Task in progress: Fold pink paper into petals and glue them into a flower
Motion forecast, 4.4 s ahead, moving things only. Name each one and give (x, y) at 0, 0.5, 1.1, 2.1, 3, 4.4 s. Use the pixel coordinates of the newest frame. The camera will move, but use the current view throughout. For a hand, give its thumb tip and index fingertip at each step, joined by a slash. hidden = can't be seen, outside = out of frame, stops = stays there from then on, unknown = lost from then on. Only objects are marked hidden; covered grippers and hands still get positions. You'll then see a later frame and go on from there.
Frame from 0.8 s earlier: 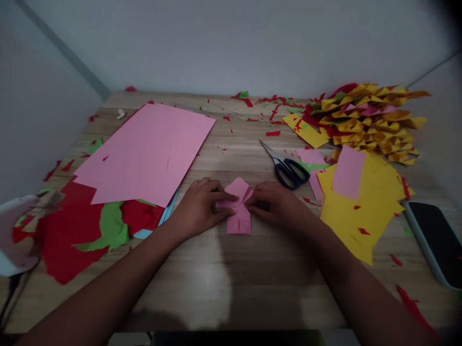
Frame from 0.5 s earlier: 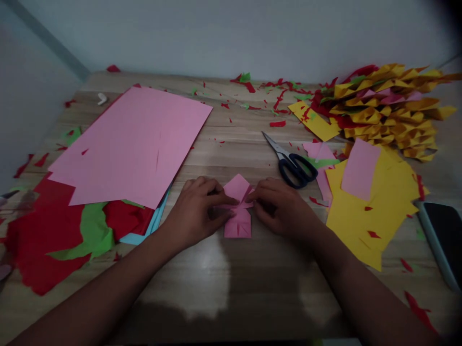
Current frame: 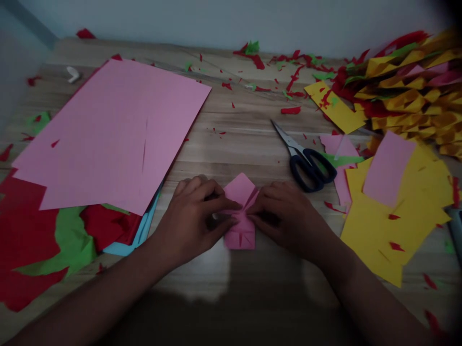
left hand: (236, 218)/(241, 209) (234, 213)/(239, 199) (224, 202)/(225, 186) (224, 211)/(232, 192) (245, 260)/(245, 230) (230, 211)/(221, 216)
right hand: (249, 214)/(253, 218) (250, 221)/(241, 220) (280, 188)/(285, 200) (258, 199)/(247, 171) (269, 220)/(265, 213) (243, 245)/(253, 225)

